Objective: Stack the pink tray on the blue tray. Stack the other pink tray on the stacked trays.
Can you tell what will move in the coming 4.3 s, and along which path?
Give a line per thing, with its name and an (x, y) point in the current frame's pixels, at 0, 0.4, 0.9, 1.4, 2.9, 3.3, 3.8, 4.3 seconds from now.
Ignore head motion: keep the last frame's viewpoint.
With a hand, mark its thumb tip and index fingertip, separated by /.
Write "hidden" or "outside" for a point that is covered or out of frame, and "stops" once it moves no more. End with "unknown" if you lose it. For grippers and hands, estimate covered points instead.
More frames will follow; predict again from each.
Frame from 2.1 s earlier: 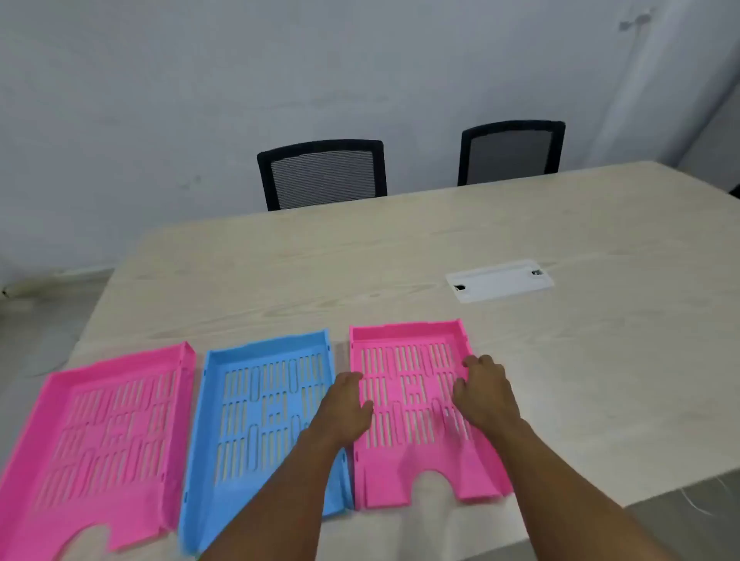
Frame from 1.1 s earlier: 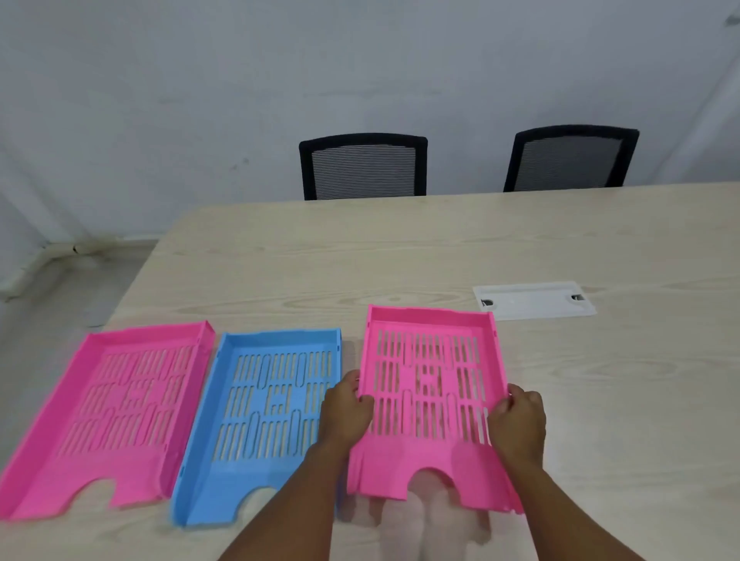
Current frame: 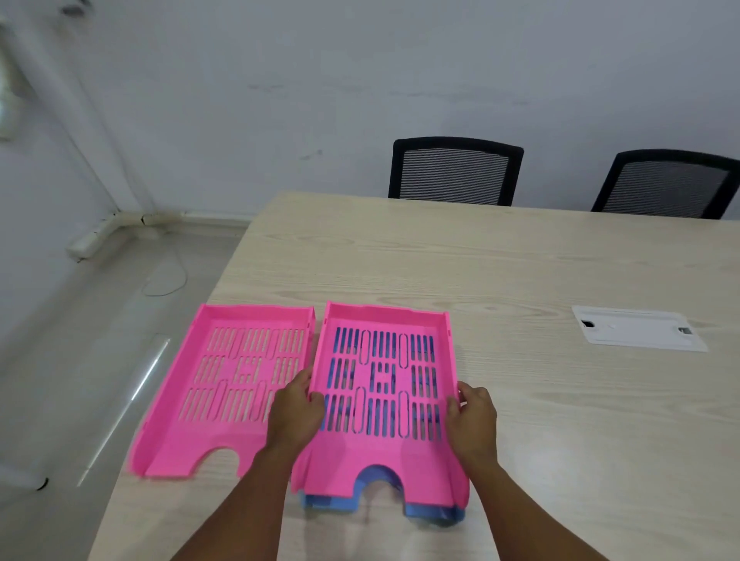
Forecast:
pink slotted tray: (383, 393) (398, 394) (392, 394) (391, 395) (448, 381) stops
pink slotted tray: (242, 382) (242, 382) (242, 382) (242, 382) (242, 382) (242, 382) (242, 383) (260, 395)
left hand: (313, 398)/(320, 368) (328, 399)/(324, 367) (323, 401)/(323, 369) (336, 393)/(336, 389) (331, 370)/(335, 370) (243, 391)/(243, 385) (190, 411)/(158, 398) (172, 434)/(175, 423)
right hand: (457, 396)/(449, 397) (475, 394)/(467, 391) (466, 395)/(459, 392) (462, 395)/(446, 406) (439, 364)/(439, 354) (334, 374)/(338, 360) (284, 404)/(299, 391) (324, 400)/(320, 389)

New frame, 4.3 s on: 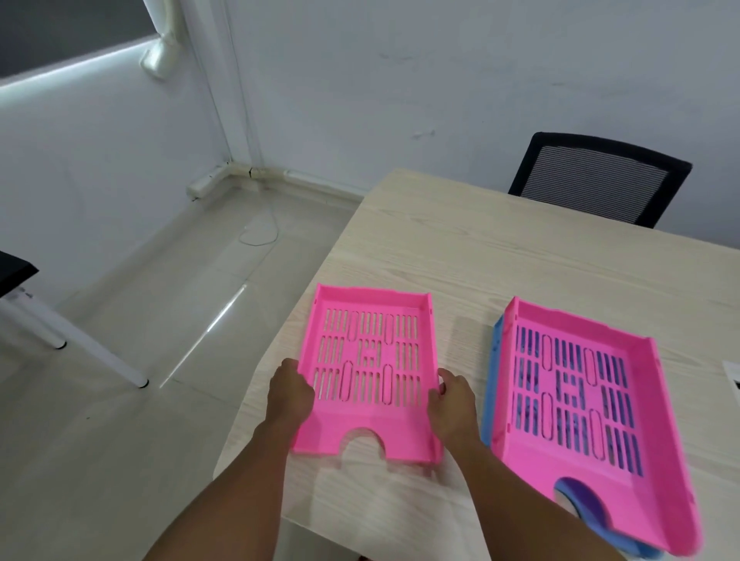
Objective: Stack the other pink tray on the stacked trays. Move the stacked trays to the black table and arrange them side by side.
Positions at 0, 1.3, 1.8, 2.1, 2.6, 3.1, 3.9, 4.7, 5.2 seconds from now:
pink slotted tray: (572, 407) (572, 407) (572, 407) (572, 407) (571, 414) (574, 415) (505, 419) (146, 451) outside
blue slotted tray: (556, 420) (556, 420) (556, 420) (556, 420) (556, 427) (558, 429) (494, 431) (167, 458) outside
pink slotted tray: (369, 367) (598, 385) (601, 393) (599, 392) (584, 390) (589, 391) (511, 396) (119, 432) outside
left hand: (297, 382)/(298, 372) (526, 370)/(527, 365) (528, 380)/(529, 373) (527, 375)/(526, 370) (523, 365)/(497, 369) (544, 356)/(540, 369) (464, 402)/(461, 405) outside/(35, 501) outside
right hand: (440, 391)/(435, 378) (722, 440)/(712, 421) (725, 453)/(715, 432) (720, 449)/(706, 433) (711, 424)/(655, 425) (702, 415)/(644, 415) (607, 395)/(565, 403) (199, 376)/(189, 403) outside

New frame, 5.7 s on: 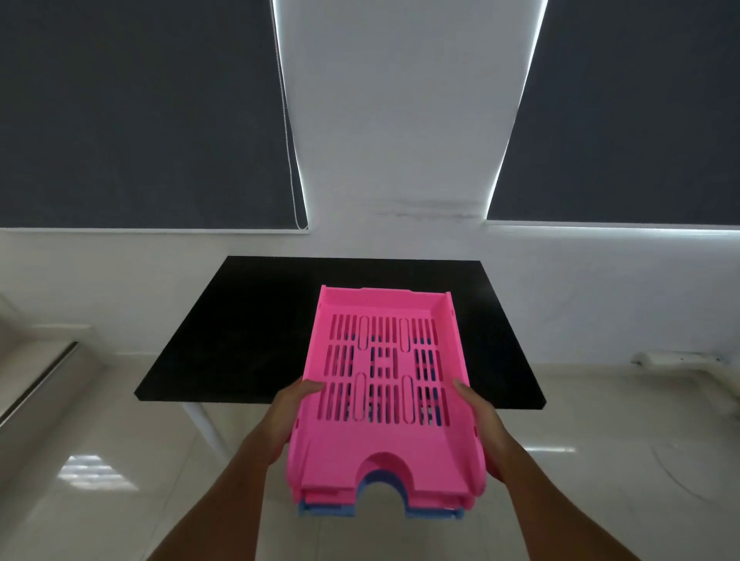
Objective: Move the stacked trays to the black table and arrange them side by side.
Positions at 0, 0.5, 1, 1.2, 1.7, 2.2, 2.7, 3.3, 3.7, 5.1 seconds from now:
pink slotted tray: (384, 404) (350, 329) (356, 311) (361, 305) stops
blue slotted tray: (384, 419) (351, 345) (357, 327) (362, 321) stops
pink slotted tray: (384, 379) (352, 315) (357, 299) (361, 293) (360, 289) (380, 275) (452, 285) (459, 315) (454, 315) (451, 313)
left hand: (323, 387)/(334, 388) (304, 307)/(312, 313) (319, 287)/(324, 292) (327, 281)/(331, 283) (320, 276)/(321, 272) (339, 256)/(344, 252) (417, 269)/(416, 273) (425, 304)/(426, 306) (431, 308)/(417, 298) (323, 287)/(325, 288)
right hand: (453, 383)/(432, 392) (392, 305)/(380, 317) (393, 286)/(387, 295) (395, 282)/(390, 291) (398, 281)/(397, 275) (421, 273)/(418, 270) (504, 275)/(501, 279) (507, 304)/(504, 307) (500, 310)/(498, 315) (399, 293)/(396, 297)

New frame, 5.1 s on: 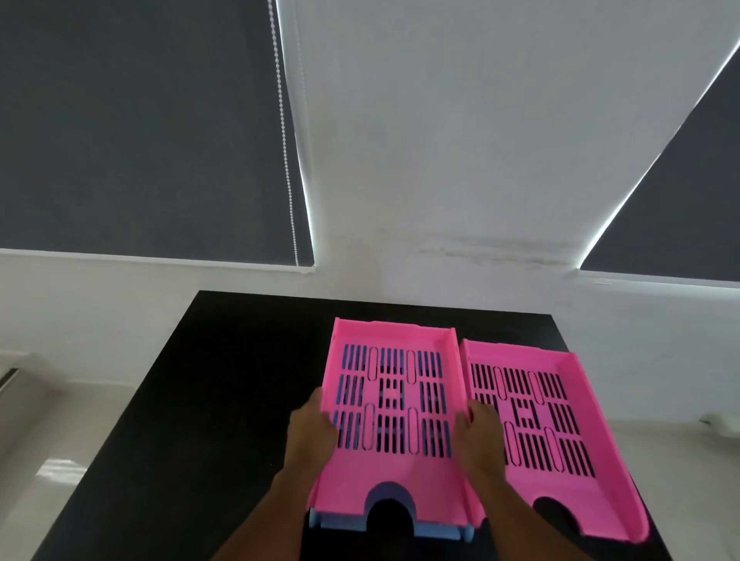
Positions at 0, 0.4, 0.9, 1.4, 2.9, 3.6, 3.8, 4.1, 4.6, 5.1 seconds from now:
pink slotted tray: (391, 411) (331, 384) (241, 407) (244, 408) (253, 411) (265, 413) stops
left hand: (338, 407)/(342, 409) (263, 388)/(269, 385) (151, 419)/(167, 410) (163, 417)/(178, 409) (331, 426)/(309, 390) (329, 426)/(322, 438) (331, 425)/(326, 439) (335, 435)/(329, 431) (331, 430)/(318, 407) (331, 439)/(318, 419)
right hand: (460, 414)/(457, 421) (399, 384)/(397, 401) (300, 402)/(295, 411) (291, 413)/(288, 407) (444, 448)/(479, 424) (456, 442)/(461, 434) (456, 442)/(463, 431) (455, 441)/(462, 443) (454, 446)/(463, 439) (455, 456)/(469, 434)

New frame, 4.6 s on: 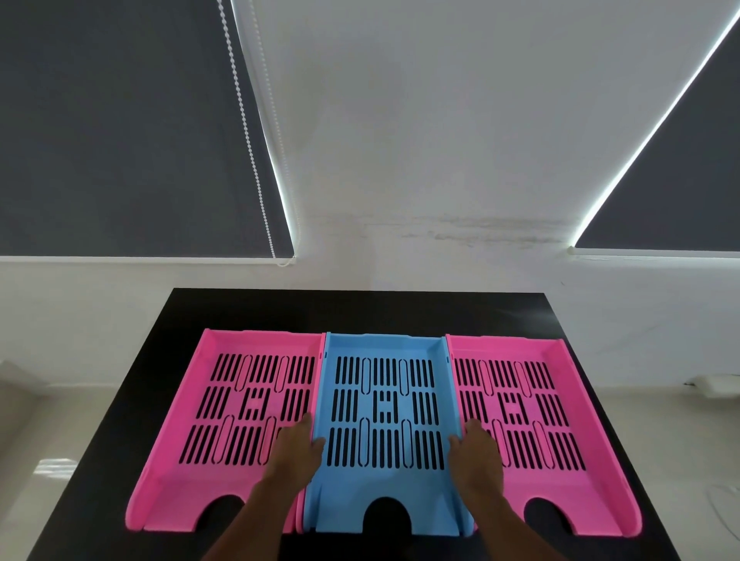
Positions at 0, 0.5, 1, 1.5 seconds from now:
pink slotted tray: (252, 416) (252, 417) (260, 388) (270, 355)
blue slotted tray: (385, 420) (385, 420) (384, 392) (386, 363)
pink slotted tray: (516, 422) (516, 423) (503, 386) (499, 355)
left hand: (321, 433)/(307, 408) (322, 443)/(308, 422) (325, 411)/(310, 390) (332, 378)/(320, 363)
right hand: (450, 439)/(459, 431) (452, 450)/(465, 425) (450, 414)/(460, 393) (447, 382)/(455, 365)

